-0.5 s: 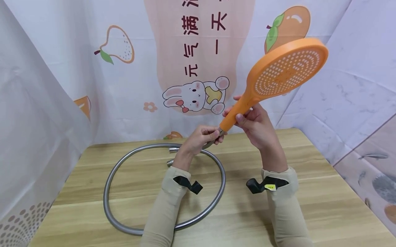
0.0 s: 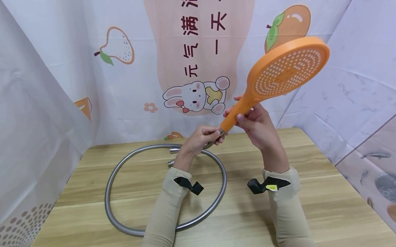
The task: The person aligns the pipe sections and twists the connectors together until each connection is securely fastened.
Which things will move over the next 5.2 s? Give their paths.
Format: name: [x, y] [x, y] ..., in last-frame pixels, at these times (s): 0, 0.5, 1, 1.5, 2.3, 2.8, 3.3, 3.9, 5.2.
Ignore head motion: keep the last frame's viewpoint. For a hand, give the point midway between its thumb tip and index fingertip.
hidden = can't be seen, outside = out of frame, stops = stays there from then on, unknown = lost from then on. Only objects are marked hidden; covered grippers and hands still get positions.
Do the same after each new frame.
left hand: [222, 135] [223, 133] [225, 135] [221, 135] [223, 128] stops

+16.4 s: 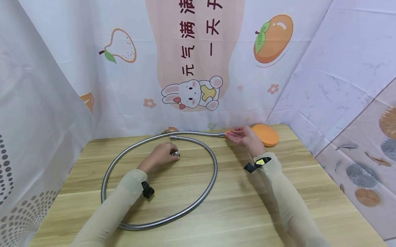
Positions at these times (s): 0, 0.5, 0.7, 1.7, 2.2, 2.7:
right hand: [232, 130] [223, 126] [218, 125] [184, 137] stops

